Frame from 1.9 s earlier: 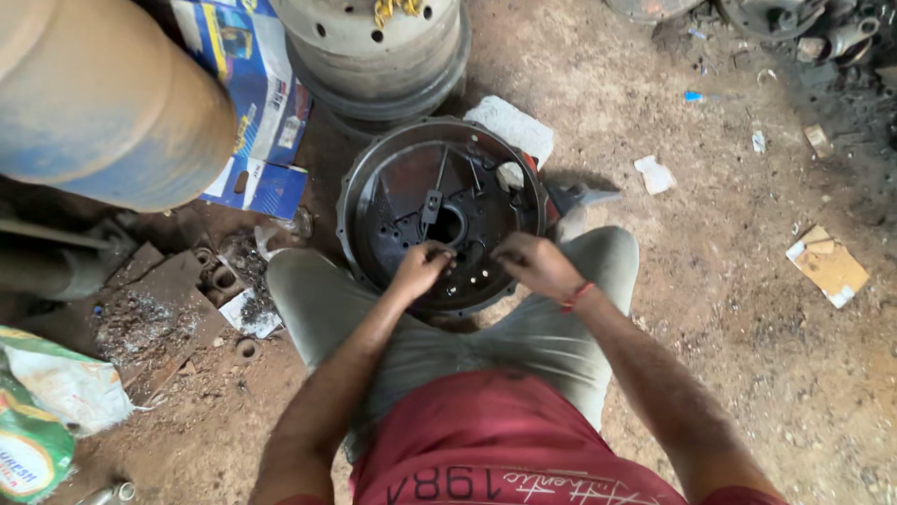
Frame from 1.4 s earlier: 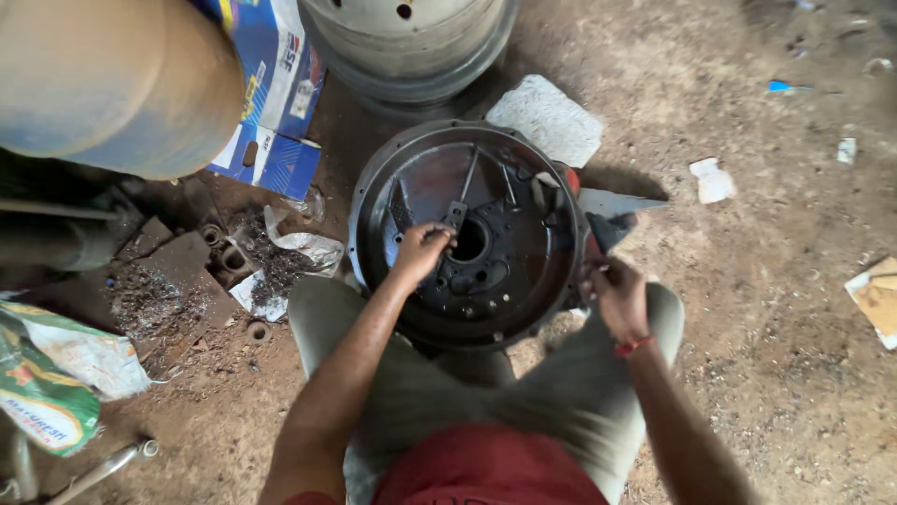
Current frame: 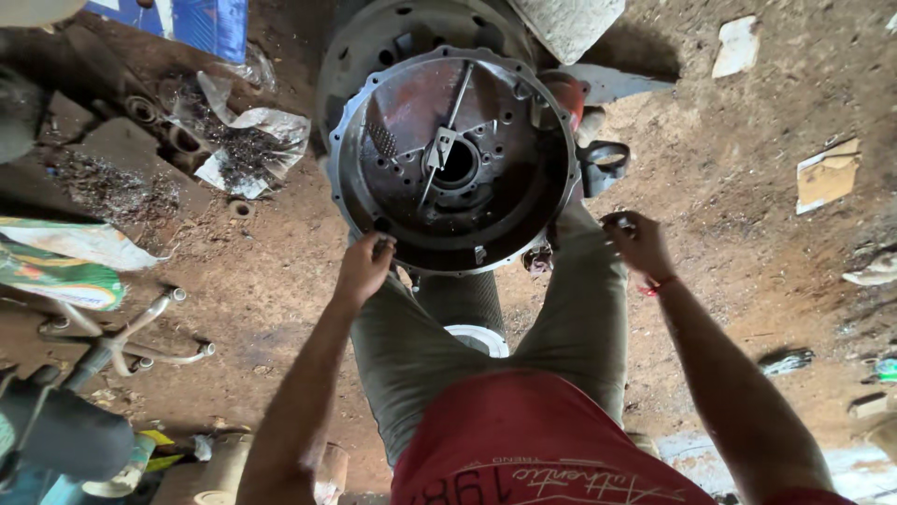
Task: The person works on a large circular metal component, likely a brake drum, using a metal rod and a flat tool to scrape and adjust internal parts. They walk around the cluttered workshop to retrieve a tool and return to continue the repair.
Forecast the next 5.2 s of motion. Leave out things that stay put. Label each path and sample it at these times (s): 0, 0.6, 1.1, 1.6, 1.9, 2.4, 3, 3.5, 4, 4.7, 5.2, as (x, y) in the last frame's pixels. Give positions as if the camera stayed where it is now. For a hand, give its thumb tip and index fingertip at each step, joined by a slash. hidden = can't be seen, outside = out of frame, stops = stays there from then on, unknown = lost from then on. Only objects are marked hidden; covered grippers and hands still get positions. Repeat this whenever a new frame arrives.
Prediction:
left hand: (390, 244)/(389, 239) (352, 304)/(355, 297) (312, 292)/(315, 282) (409, 445)/(408, 435) (414, 438)/(413, 431) (277, 325)/(281, 312) (242, 324)/(251, 313) (224, 337)/(232, 326) (220, 317)/(230, 309) (223, 314)/(233, 309) (241, 349)/(249, 343)
right hand: (609, 226)/(602, 218) (620, 197)/(614, 190) (708, 329)/(701, 316) (779, 145)/(774, 131) (785, 182)/(780, 168) (671, 435)/(664, 418) (542, 495)/(539, 478) (530, 466)/(529, 449) (508, 472)/(508, 458) (513, 478)/(512, 461) (523, 454)/(521, 439)

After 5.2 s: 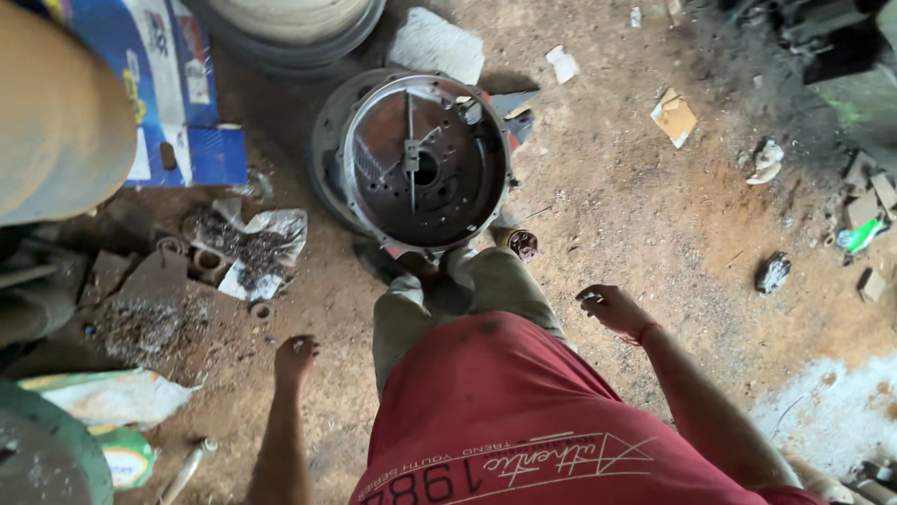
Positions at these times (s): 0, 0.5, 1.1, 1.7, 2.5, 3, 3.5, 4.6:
left hand: (316, 328)/(321, 327) (357, 262)/(361, 261) (561, 158)/(550, 162) (598, 136)/(585, 140) outside outside outside outside
right hand: (583, 301)/(576, 296) (633, 292)/(625, 288) (780, 174)/(769, 170) (761, 201)/(747, 201) outside outside outside outside

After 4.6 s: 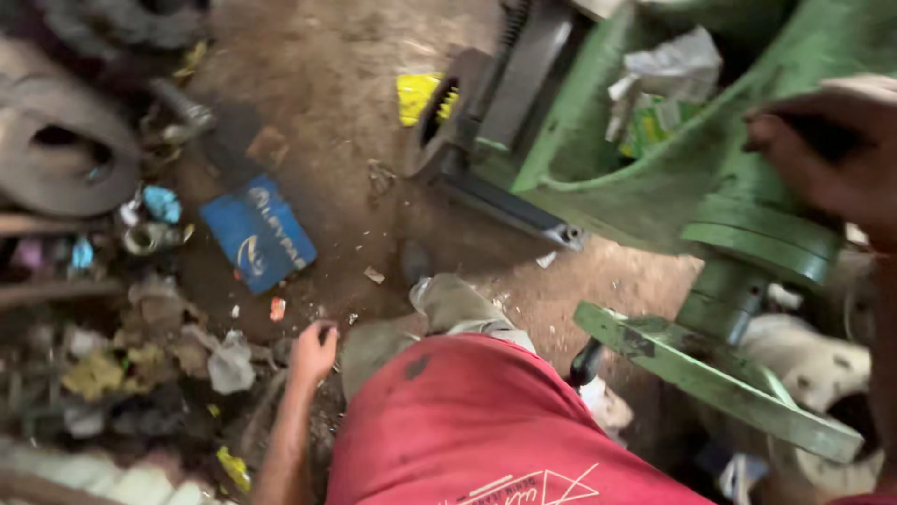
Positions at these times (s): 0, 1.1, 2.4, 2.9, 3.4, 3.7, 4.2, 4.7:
thin metal rod tool with looped handle: hidden hidden hidden hidden hidden (435, 129) (327, 48) (337, 43)
left hand: (334, 331)/(333, 327) (337, 110)/(338, 115) (289, 87)/(293, 96) (269, 93)/(274, 102) (266, 95)/(270, 104) (283, 93)/(286, 103) (338, 31)/(350, 50) (327, 39)/(338, 65)
right hand: (758, 126)/(759, 120) (575, 86)/(587, 65) (379, 110)/(380, 110) unknown

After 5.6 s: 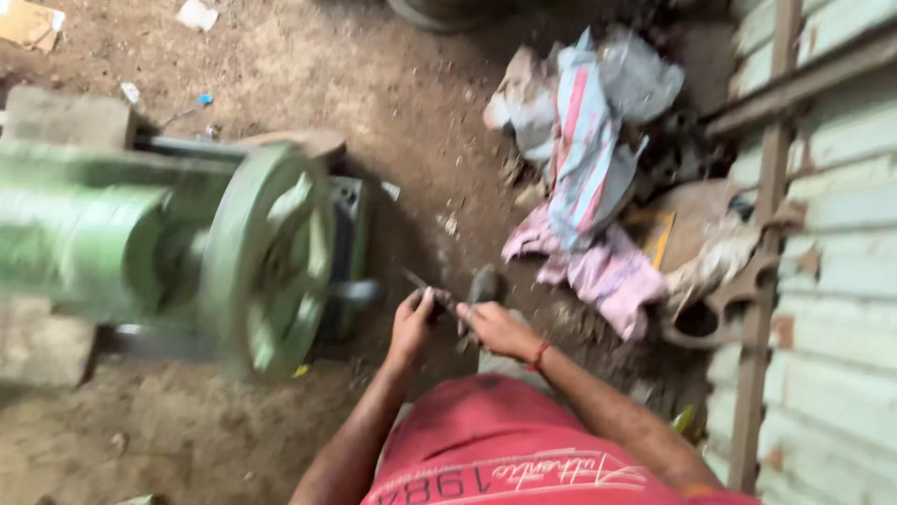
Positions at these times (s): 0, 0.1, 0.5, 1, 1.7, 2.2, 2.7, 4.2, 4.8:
thin metal rod tool with looped handle: (435, 295) (451, 295) (480, 127) outside outside outside outside outside outside
left hand: (433, 300)/(447, 306) (433, 288)/(449, 294) (382, 297)/(384, 293) (430, 218)/(435, 222) (237, 9)/(248, 23) outside outside outside outside
right hand: (464, 320)/(470, 341) (470, 300)/(481, 321) (483, 124)/(492, 133) (576, 30)/(586, 53) outside unknown

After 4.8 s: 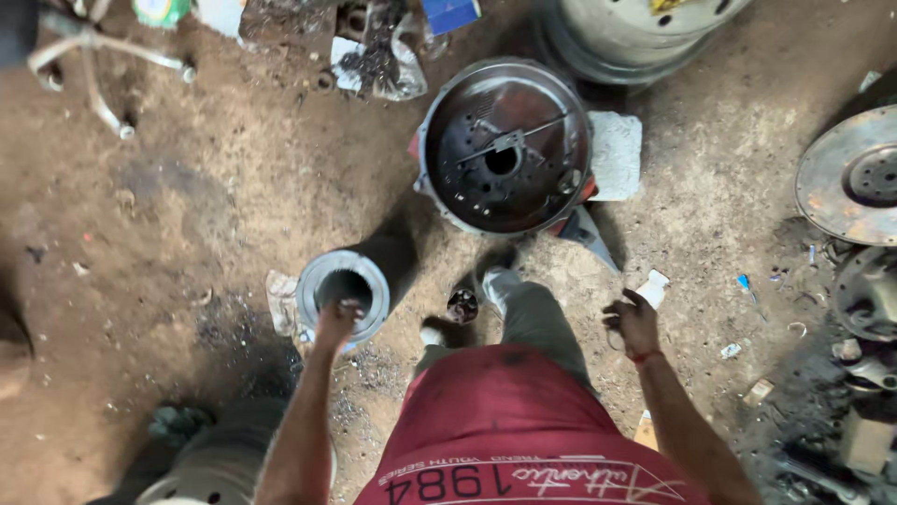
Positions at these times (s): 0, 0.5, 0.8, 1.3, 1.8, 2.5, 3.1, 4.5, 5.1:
thin metal rod tool with looped handle: (615, 320) (660, 260) (657, 278) (568, 278) (567, 250) (554, 212) (551, 191) (555, 168) (465, 188)
tall grey mesh filter cylinder: (353, 290) (351, 283) (337, 313) hidden hidden (403, 200) (375, 258) (420, 215) (420, 215)
left hand: (355, 299)/(360, 294) (384, 300)/(380, 295) (380, 233)/(377, 220) (343, 149)/(344, 150) (350, 113)/(350, 114) (344, 134)/(344, 133) (375, 296)/(396, 289) (437, 224)/(434, 221) (460, 178)/(469, 184)
right hand: (614, 298)/(619, 284) (659, 233)/(657, 225) (649, 266)/(644, 259) (572, 261)/(574, 253) (556, 249)/(559, 244) (550, 201)/(553, 197) (541, 192)/(544, 189) (548, 172)/(554, 168) (455, 203)/(472, 189)

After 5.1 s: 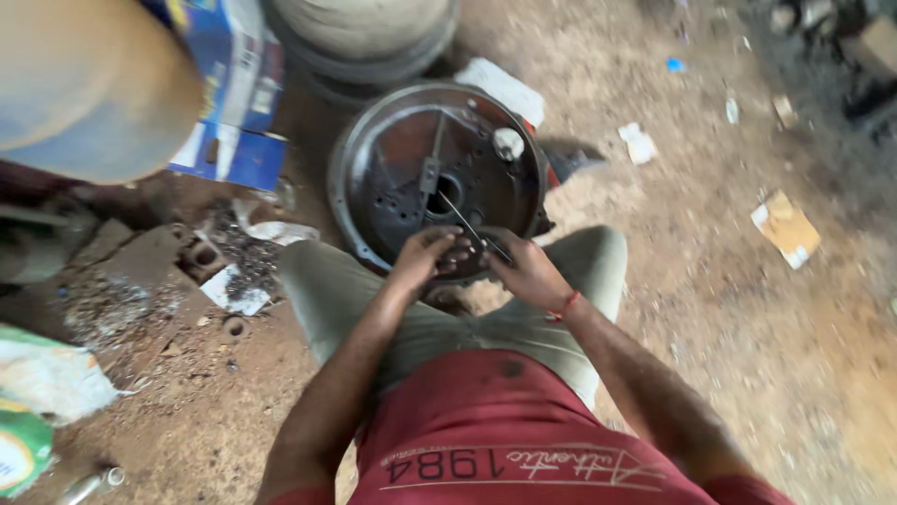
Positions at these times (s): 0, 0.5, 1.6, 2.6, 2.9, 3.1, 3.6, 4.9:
thin metal rod tool with looped handle: (474, 234) (531, 245) (540, 209) (454, 69) (432, 75) (432, 58) (427, 74) (433, 92)
left hand: (448, 238)/(459, 234) (457, 198)/(469, 206) (468, 218)/(478, 223) (395, 89)/(381, 99) stops
right hand: (485, 256)/(479, 228) (546, 214)/(492, 213) (517, 209)/(517, 196) (439, 71)/(433, 63) (423, 72)/(415, 65) (427, 56)/(421, 56) (425, 74)/(417, 69) (433, 87)/(419, 78)

